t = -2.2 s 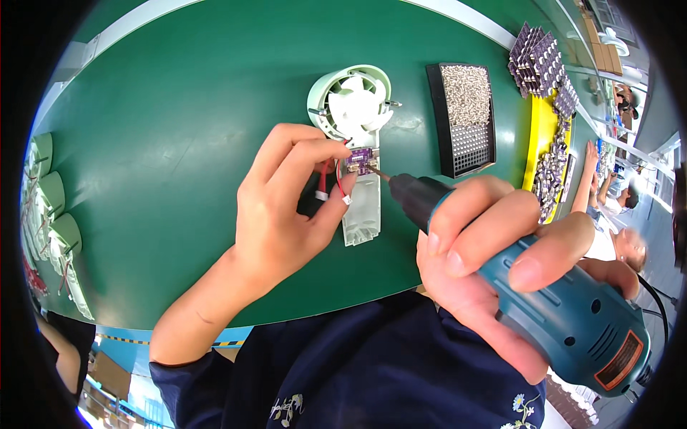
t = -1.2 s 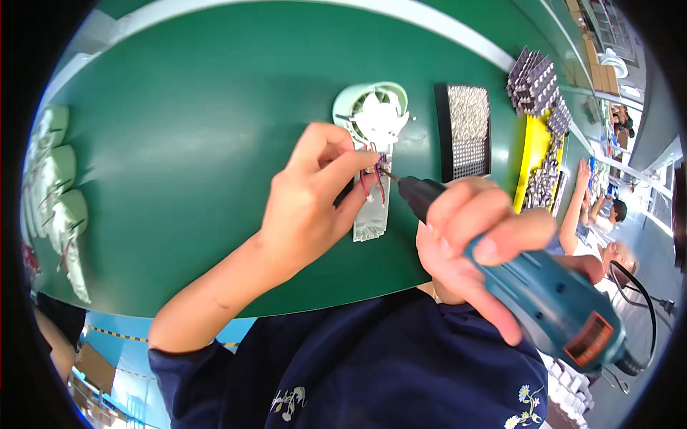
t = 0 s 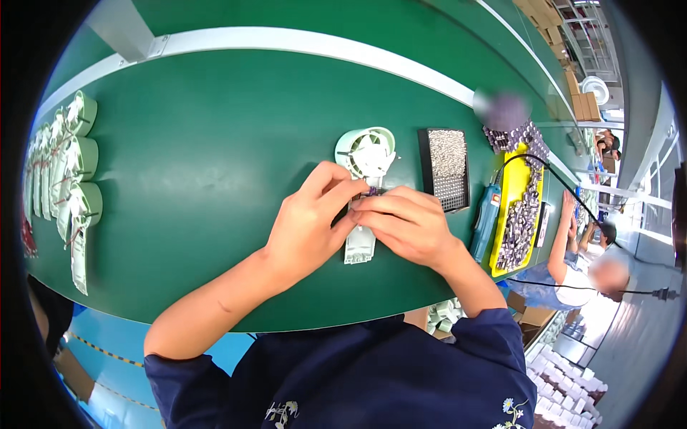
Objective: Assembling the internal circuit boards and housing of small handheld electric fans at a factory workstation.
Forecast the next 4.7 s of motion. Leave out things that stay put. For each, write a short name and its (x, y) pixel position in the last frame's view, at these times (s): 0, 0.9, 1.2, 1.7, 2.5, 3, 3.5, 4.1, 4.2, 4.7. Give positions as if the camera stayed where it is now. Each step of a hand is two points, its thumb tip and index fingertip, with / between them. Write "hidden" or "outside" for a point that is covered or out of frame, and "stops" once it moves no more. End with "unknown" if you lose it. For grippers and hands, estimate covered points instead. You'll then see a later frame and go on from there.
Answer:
mint green handheld fan housing: (364, 191) (367, 191) (370, 193) (377, 193) (370, 190) (372, 192) (380, 189) (397, 177) (395, 176) (383, 182)
left hand: (352, 210)/(364, 188) (358, 208)/(356, 201) (362, 207)/(358, 198) (365, 203)/(362, 185) (360, 200)/(363, 161) (363, 200)/(360, 180) (366, 200)/(363, 170) (377, 196)/(366, 154) (374, 193)/(365, 156) (373, 189)/(361, 155)
right hand: (371, 224)/(364, 214) (393, 193)/(388, 185) (397, 198)/(396, 191) (402, 195)/(394, 186) (385, 203)/(369, 199) (392, 194)/(387, 184) (391, 192)/(387, 181) (401, 198)/(396, 188) (404, 195)/(395, 183) (404, 182)/(400, 169)

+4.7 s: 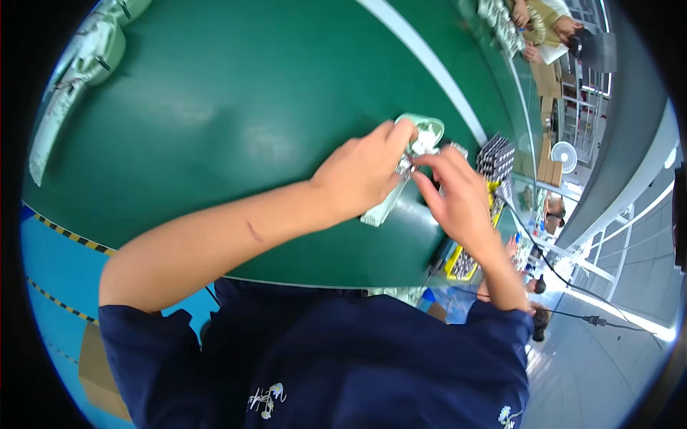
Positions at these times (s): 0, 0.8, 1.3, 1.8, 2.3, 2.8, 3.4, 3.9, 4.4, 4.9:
mint green handheld fan housing: (404, 168) (448, 154) (514, 91) (503, 57) (519, 62) stops
mint green handheld fan housing: (70, 91) (70, 91) (70, 91) (70, 91) (70, 91) (70, 91) (70, 91) hidden (225, 74) (391, 145)
left hand: (398, 171)/(408, 140) (377, 167)/(381, 125) (333, 156)/(334, 142) (308, 160)/(305, 156) (319, 150)/(316, 147) (331, 110)/(325, 114) unknown
right hand: (428, 176)/(429, 164) (450, 146)/(447, 144) (514, 84)/(507, 87) (510, 60)/(506, 59) (507, 86)/(509, 85) (437, 125)/(438, 108) (317, 173)/(309, 168) (311, 172)/(305, 161) (304, 168)/(293, 154) (370, 177)/(380, 145)

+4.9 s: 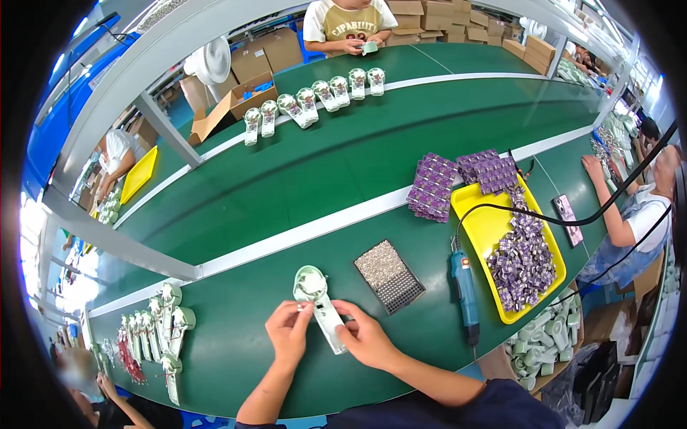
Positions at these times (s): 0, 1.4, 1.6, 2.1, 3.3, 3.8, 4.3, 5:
teal electric screwdriver: (465, 293) (465, 293) (465, 293) (465, 293) (465, 293) (465, 293) (465, 293) (481, 278)
mint green handheld fan housing: (321, 307) (328, 319) (337, 313) stops
small purple circuit board: hidden hidden (439, 291) (381, 315) (350, 310) (347, 318) stops
left hand: (307, 307)/(309, 306) (319, 310)/(324, 312) (329, 309)/(332, 308) (330, 313)/(332, 311) (328, 314)/(330, 307) (330, 314)/(331, 308) (337, 323)/(336, 316) (337, 326)/(335, 319)
right hand: (336, 328)/(332, 303) (517, 197)/(518, 191) (452, 287)/(444, 273) (379, 325)/(376, 301) (357, 323)/(349, 303) (356, 328)/(345, 311) (355, 328)/(345, 313) (466, 282)/(488, 264)

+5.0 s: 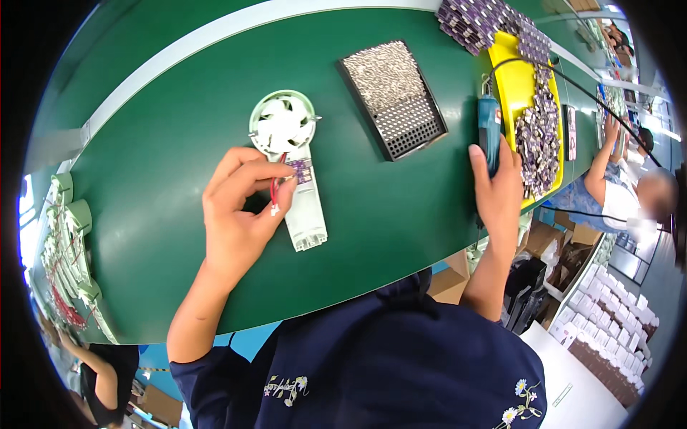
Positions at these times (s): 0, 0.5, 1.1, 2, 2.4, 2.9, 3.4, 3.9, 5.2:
teal electric screwdriver: (489, 145) (571, 171) (538, 152) (537, 170) (540, 219) (475, 191) (458, 253) (512, 118) (455, 220)
left hand: (290, 183)/(287, 170) (278, 187)/(277, 172) (281, 188)/(281, 172) (287, 185)/(285, 170) (293, 178)/(292, 165) (297, 180)/(296, 166) (295, 182)/(295, 166) (300, 179)/(302, 158) (303, 179)/(297, 163)
right hand: (480, 144)/(503, 132) (606, 247)/(620, 126) (570, 237)/(584, 92) (547, 256)/(576, 90) (583, 332)/(654, 171) (501, 335)/(569, 103) (422, 372)/(528, 228) (511, 119)/(522, 94) (327, 154)/(325, 140)

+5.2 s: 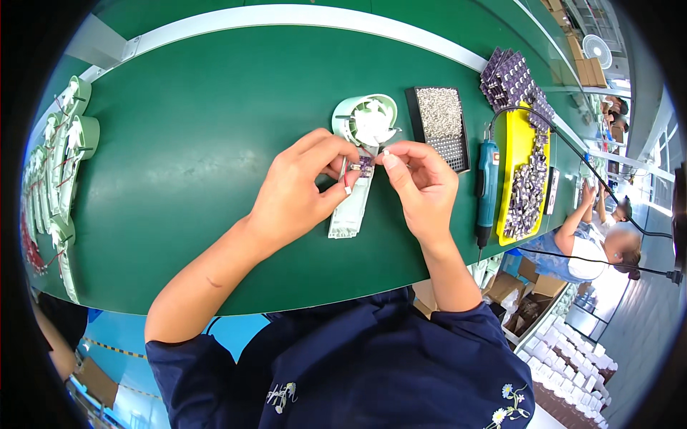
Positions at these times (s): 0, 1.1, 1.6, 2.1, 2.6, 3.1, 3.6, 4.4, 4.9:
mint green handheld fan housing: (357, 164) (340, 173) (345, 167) (338, 170) (340, 168) (340, 171) (342, 169) (349, 167) (465, 21)
small purple circuit board: (364, 166) (365, 166) (372, 154) (369, 157) (366, 160) (364, 160) (367, 160) (360, 161) (461, 23)
left hand: (352, 175)/(355, 159) (355, 173)/(357, 160) (367, 168)/(362, 135) (358, 170)/(354, 141) (360, 173)/(354, 146) (359, 173)/(353, 153) (365, 171)/(357, 140) (355, 177)/(351, 144) (348, 175)/(337, 140)
right hand: (385, 160)/(384, 147) (394, 164)/(391, 158) (393, 161)/(393, 157) (378, 174)/(359, 168) (388, 155)/(378, 147) (388, 162)/(386, 155) (395, 159)/(386, 150) (373, 151)/(380, 168) (467, 15)/(465, 23)

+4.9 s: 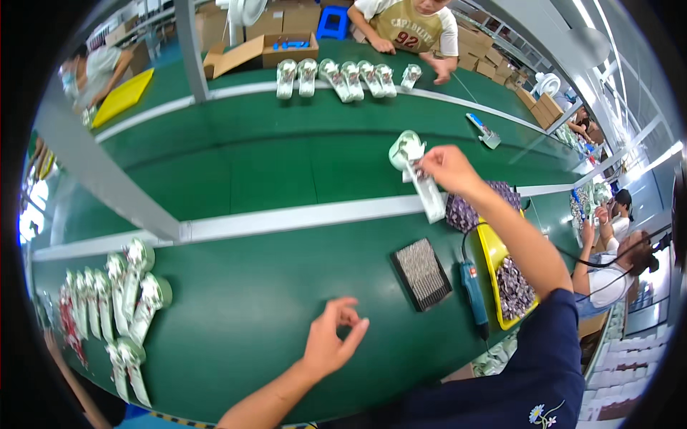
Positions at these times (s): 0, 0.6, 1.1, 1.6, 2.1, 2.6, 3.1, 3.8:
mint green handheld fan housing: (418, 174) (414, 93) (402, 85) (402, 85) (402, 85) (402, 85) (402, 85) hidden
bunch of three mint green fan housings: (136, 290) (136, 290) (136, 290) (136, 290) (135, 282) (140, 282) (218, 301) (282, 281)
left hand: (364, 323)/(351, 301) (355, 333)/(353, 327) (365, 308)/(363, 304) (156, 317)/(131, 298) (156, 311)/(120, 281) (169, 302)/(142, 282) (256, 316)/(221, 307) (145, 385)/(110, 371)
right hand: (420, 163)/(421, 169) (418, 88)/(416, 92) (395, 132)/(386, 130) (367, 381)/(358, 380) (371, 360)/(362, 362) (372, 357)/(364, 361) (370, 363)/(362, 366) (370, 368)/(364, 373)

